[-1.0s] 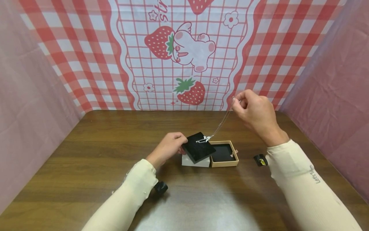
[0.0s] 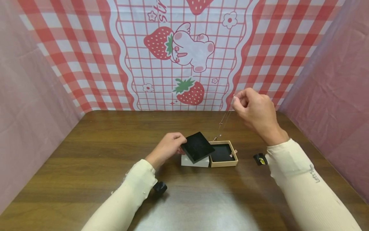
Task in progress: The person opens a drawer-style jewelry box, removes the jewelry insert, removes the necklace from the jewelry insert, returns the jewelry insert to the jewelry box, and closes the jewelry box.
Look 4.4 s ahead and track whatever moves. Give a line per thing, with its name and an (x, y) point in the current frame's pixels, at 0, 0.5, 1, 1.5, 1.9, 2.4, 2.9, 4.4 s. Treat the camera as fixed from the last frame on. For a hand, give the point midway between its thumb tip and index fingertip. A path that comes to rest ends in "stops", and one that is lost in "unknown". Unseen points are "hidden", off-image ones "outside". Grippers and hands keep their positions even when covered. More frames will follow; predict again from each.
silver necklace: (221, 126) (225, 126) (235, 123) (222, 130) (236, 124) (232, 129) (232, 130) (247, 127)
right hand: (241, 100) (242, 99) (243, 100) (244, 100) (246, 100) (248, 99) (252, 100) (263, 103)

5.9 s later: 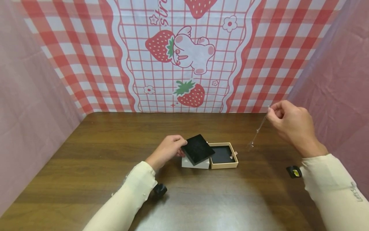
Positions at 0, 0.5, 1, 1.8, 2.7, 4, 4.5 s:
silver necklace: (256, 135) (258, 138) (257, 140) (257, 142) (258, 147) (253, 149) (253, 149)
right hand: (274, 112) (274, 114) (274, 116) (274, 120) (274, 125) (271, 132) (267, 138)

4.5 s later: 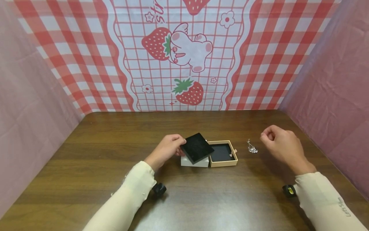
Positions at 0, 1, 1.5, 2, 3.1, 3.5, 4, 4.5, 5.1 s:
black jewelry insert pad: (197, 148) (198, 148) (199, 143) (201, 141) (211, 140) (217, 144) (220, 144) (224, 146) (225, 149)
left hand: (190, 143) (190, 144) (191, 142) (195, 143) (207, 144) (214, 148) (218, 145) (221, 148) (218, 151)
right hand: (267, 136) (257, 142) (249, 144) (243, 147) (239, 154) (239, 157) stops

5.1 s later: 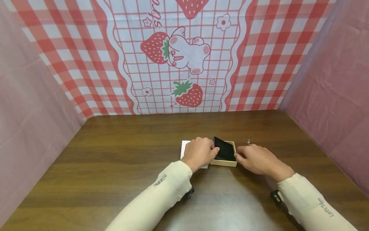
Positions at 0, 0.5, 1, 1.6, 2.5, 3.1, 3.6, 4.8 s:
left hand: (218, 152) (218, 152) (216, 151) (216, 152) (216, 151) (215, 147) (206, 145) (193, 142)

